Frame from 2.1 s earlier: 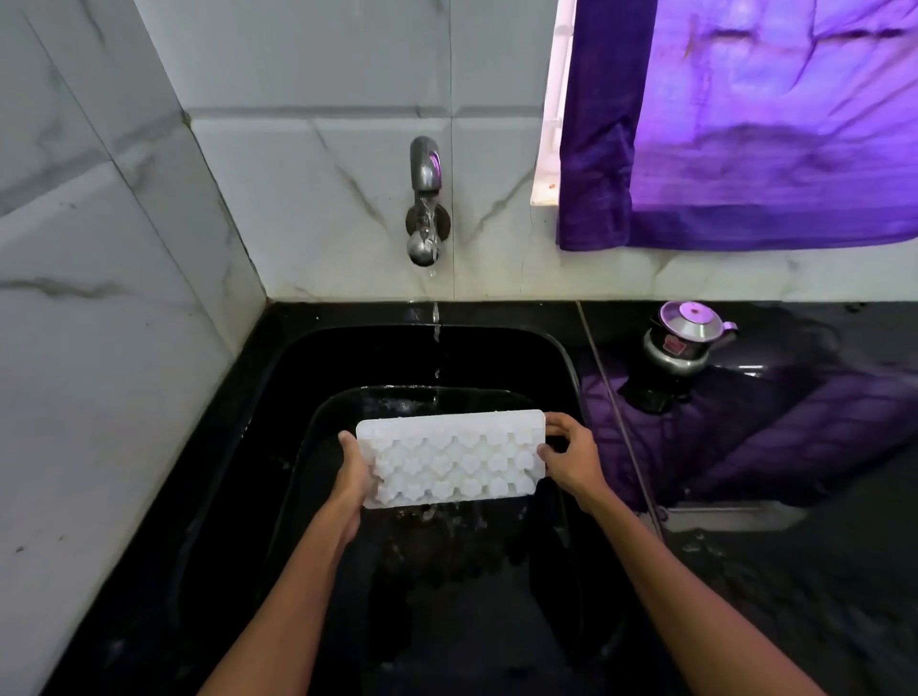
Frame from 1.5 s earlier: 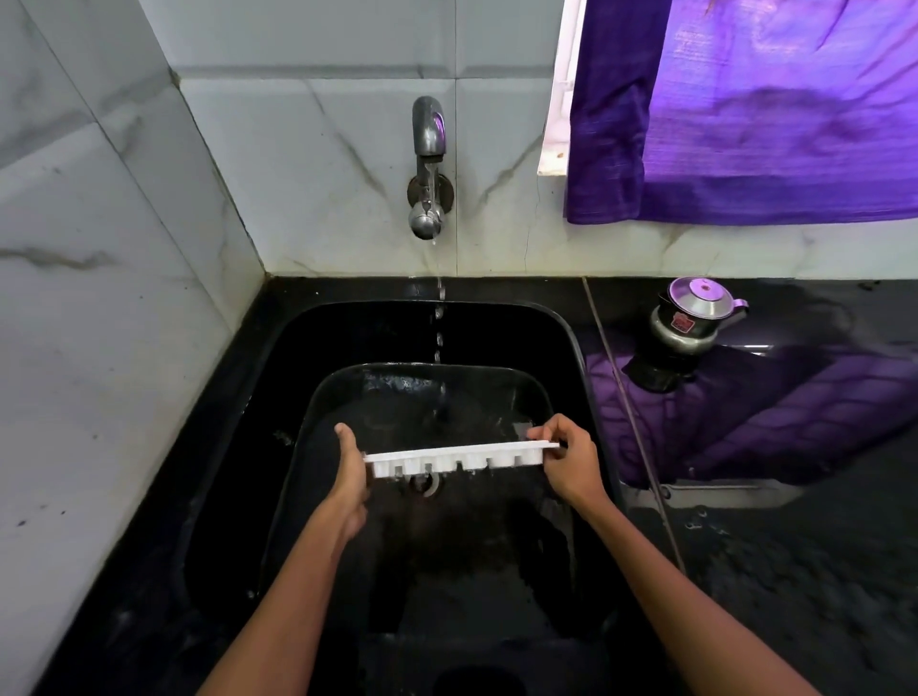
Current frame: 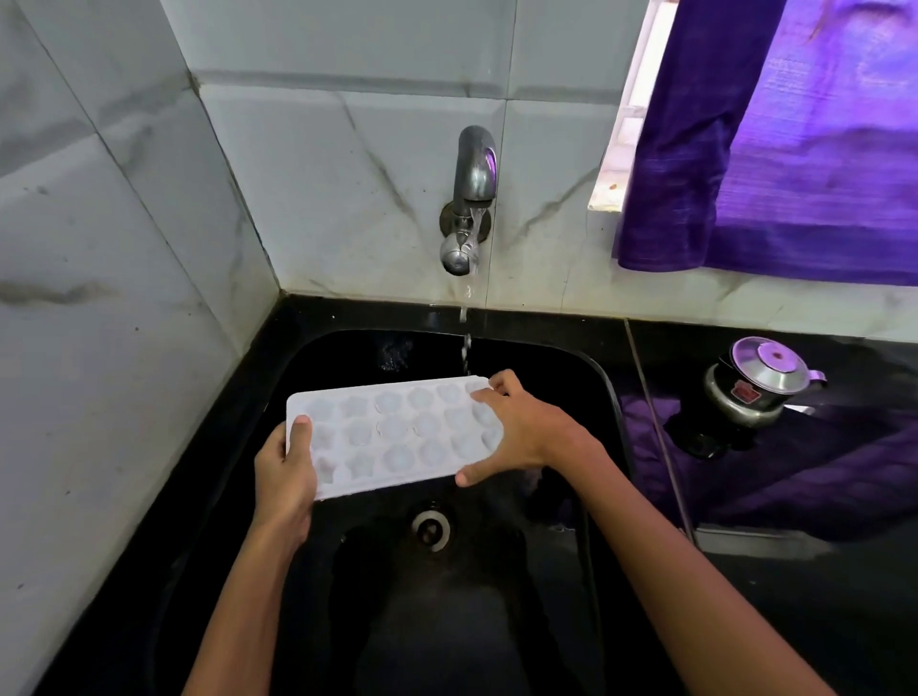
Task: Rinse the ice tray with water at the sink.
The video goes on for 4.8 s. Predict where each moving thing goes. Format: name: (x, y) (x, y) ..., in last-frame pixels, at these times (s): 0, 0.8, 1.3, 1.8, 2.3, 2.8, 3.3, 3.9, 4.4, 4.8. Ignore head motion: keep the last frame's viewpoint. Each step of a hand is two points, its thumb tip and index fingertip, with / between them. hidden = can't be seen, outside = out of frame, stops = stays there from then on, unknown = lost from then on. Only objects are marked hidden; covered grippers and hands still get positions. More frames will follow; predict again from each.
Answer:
white ice cube tray: (399, 435) (394, 411) (397, 409) (398, 410) (378, 408) (391, 404) (389, 406) (374, 393) (378, 401) (395, 409)
left hand: (303, 414)/(320, 414) (300, 400)/(314, 395) (303, 399)/(318, 395) (298, 402)/(314, 399) (274, 413)/(285, 406) (289, 403)/(300, 397) (289, 406)/(302, 400) (280, 424)/(296, 419) (280, 423)/(293, 415) (299, 425)/(313, 419)
right hand: (457, 481)/(473, 386) (450, 452)/(465, 361) (457, 454)/(472, 352) (460, 450)/(472, 349) (438, 437)/(449, 362) (452, 435)/(464, 366) (451, 439)/(465, 365) (436, 399)/(470, 351) (442, 414)/(461, 372) (462, 417)/(490, 398)

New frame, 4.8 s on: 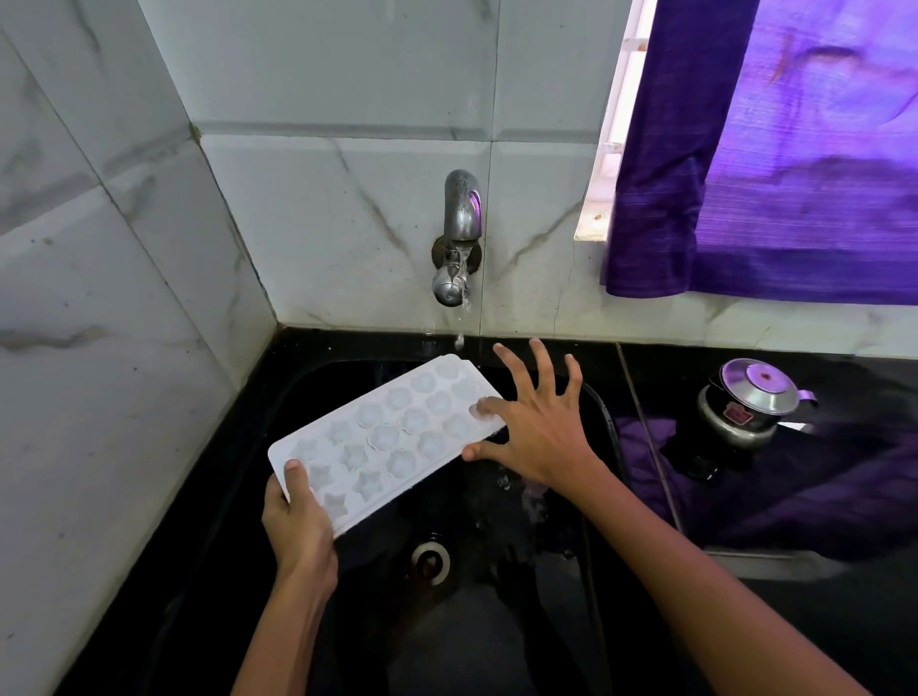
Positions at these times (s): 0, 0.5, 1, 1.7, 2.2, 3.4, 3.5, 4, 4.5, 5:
white ice cube tray: (390, 441) (397, 439) (422, 437) (431, 416) (432, 420) (429, 415) (435, 415) (429, 415) (418, 408) (411, 406)
left hand: (294, 460)/(308, 453) (303, 460)/(317, 451) (317, 438)/(331, 433) (326, 405)/(341, 402) (330, 400)/(348, 399) (325, 399)/(339, 399) (332, 396)/(345, 395) (326, 404)/(339, 401) (318, 404)/(329, 402) (318, 409)/(327, 403)
right hand: (456, 448)/(484, 427) (464, 443)/(482, 407) (486, 470)/(519, 429) (462, 387)/(457, 379) (463, 398)/(466, 391) (455, 422)/(468, 409) (459, 422)/(474, 407) (478, 442)/(482, 422) (465, 404)/(477, 389) (456, 428)/(464, 404)

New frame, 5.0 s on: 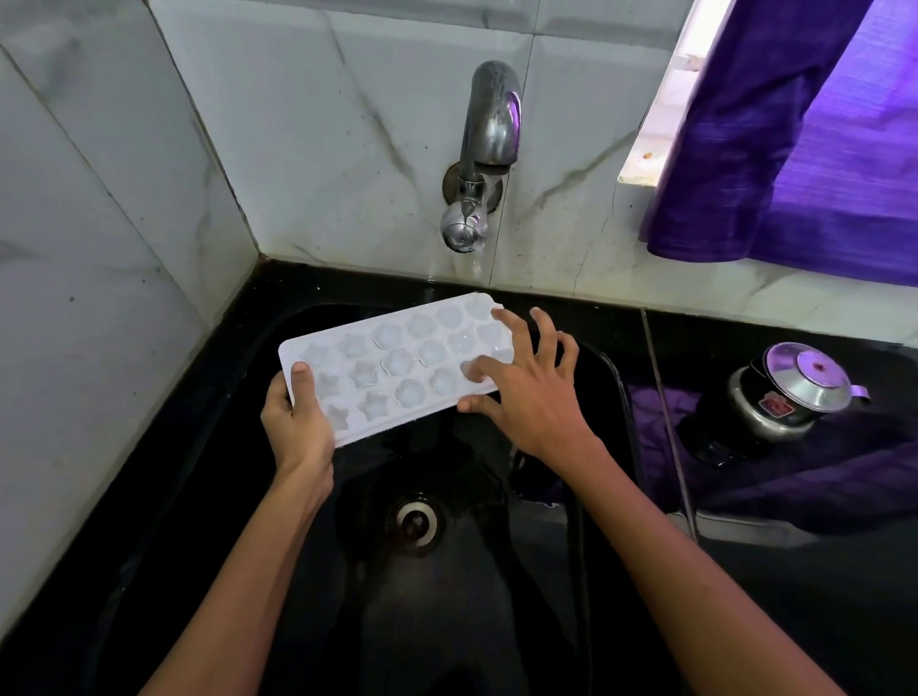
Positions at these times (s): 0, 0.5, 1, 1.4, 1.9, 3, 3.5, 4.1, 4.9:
white ice cube tray: (406, 366) (411, 367) (440, 376) (468, 378) (461, 382) (433, 361) (437, 362) (438, 361) (423, 346)
left hand: (297, 362)/(310, 355) (303, 367)/(319, 364) (329, 362)/(345, 360) (354, 358)/(371, 356) (347, 355)/(364, 353) (324, 350)/(339, 348) (330, 348)/(343, 346) (330, 347)/(343, 345) (324, 346)/(336, 344)
right hand: (457, 396)/(468, 368) (471, 408)/(482, 379) (497, 426)/(508, 398) (470, 349)/(474, 333) (471, 361)/(470, 354) (447, 373)/(451, 356) (462, 364)/(452, 353) (465, 364)/(463, 356) (459, 376)/(454, 353)

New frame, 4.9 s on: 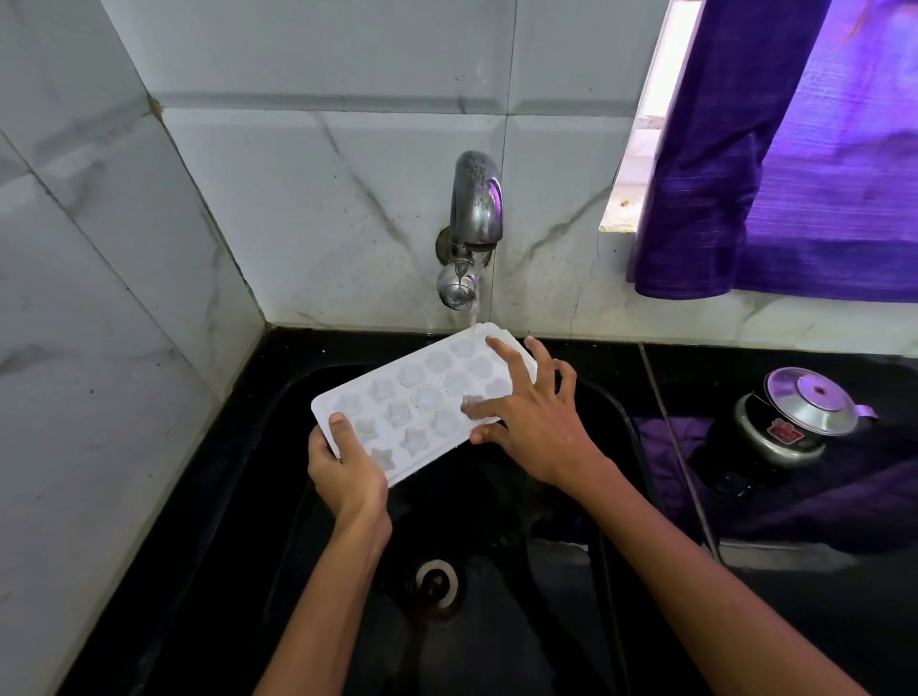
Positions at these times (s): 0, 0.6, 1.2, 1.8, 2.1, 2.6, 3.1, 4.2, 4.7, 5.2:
white ice cube tray: (429, 403) (429, 403) (483, 419) (489, 428) (493, 429) (492, 424) (476, 405) (479, 404) (476, 395) (483, 403)
left hand: (333, 413)/(345, 408) (335, 419)/(344, 414) (375, 413)/(387, 407) (381, 410)/(396, 410) (383, 409)/(399, 410) (380, 402)/(397, 402) (369, 396)/(384, 397) (372, 394)/(388, 394) (372, 386)/(387, 385) (383, 391)/(396, 391)
right hand: (467, 431)/(460, 407) (464, 434)/(472, 404) (465, 438)/(495, 406) (452, 411)/(463, 395) (455, 416)/(470, 399) (455, 420)/(478, 410) (458, 417)/(454, 407) (461, 428)/(479, 423) (458, 442)/(466, 416) (464, 449)/(470, 424)

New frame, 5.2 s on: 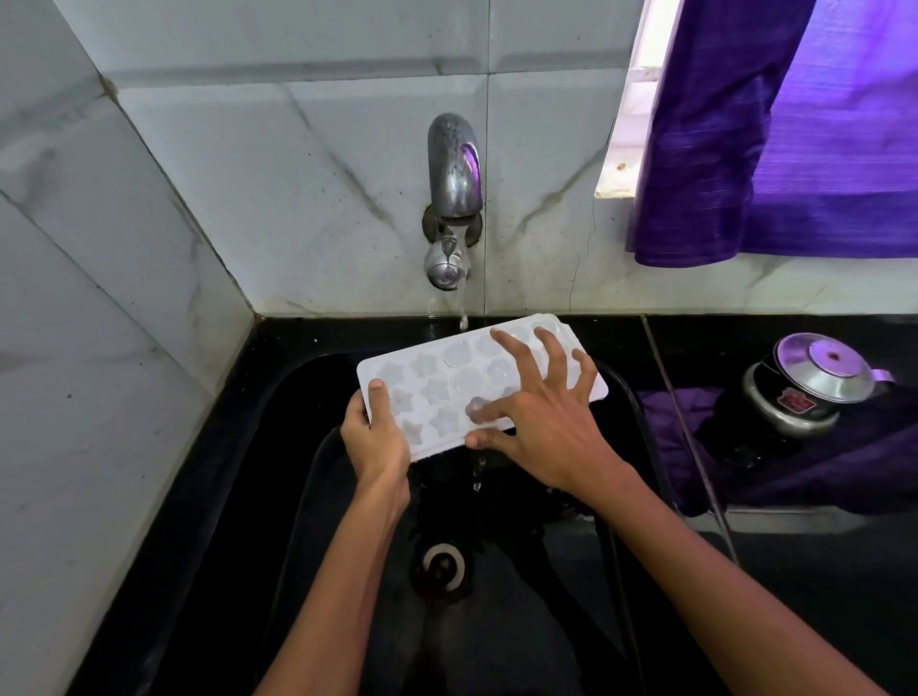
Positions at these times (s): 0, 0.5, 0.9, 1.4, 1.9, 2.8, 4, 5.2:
white ice cube tray: (479, 386) (506, 399) (524, 407) (533, 424) (527, 420) (516, 402) (510, 391) (543, 410)
left hand: (374, 379)/(388, 379) (400, 384)/(417, 387) (408, 384)/(429, 386) (420, 401)/(441, 406) (417, 394)/(437, 398) (408, 380)/(426, 384) (407, 370)/(427, 374) (434, 380)/(457, 381)
right hand: (460, 436)/(466, 409) (479, 458)/(497, 432) (449, 402)/(456, 376) (452, 411)/(465, 394) (447, 406)/(460, 391) (443, 434)/(454, 404) (448, 474)/(455, 429) (440, 405)/(460, 388)

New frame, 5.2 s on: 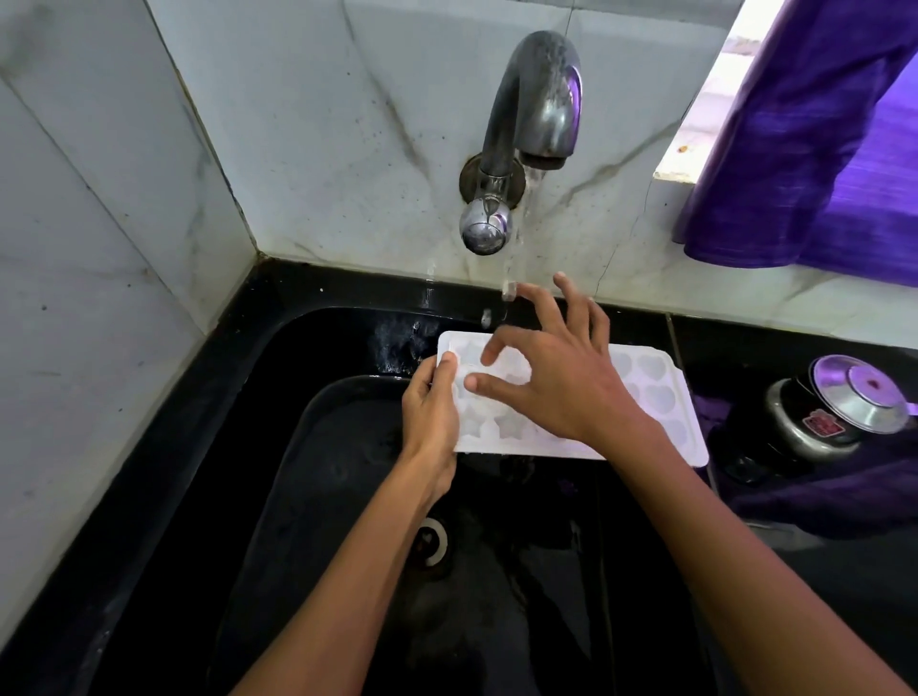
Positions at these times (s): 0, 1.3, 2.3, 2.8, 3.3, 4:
white ice cube tray: (567, 397) (575, 403) (571, 381) (569, 372) (563, 369) (568, 377)
left hand: (454, 350)/(477, 354) (448, 359)/(475, 362) (446, 339)/(472, 345) (443, 329)/(470, 333) (435, 322)/(455, 323) (434, 330)/(456, 334)
right hand: (461, 377)/(482, 362) (453, 377)/(467, 361) (451, 393)/(463, 371) (452, 390)/(475, 369) (440, 422)/(458, 399) (437, 430)/(444, 410)

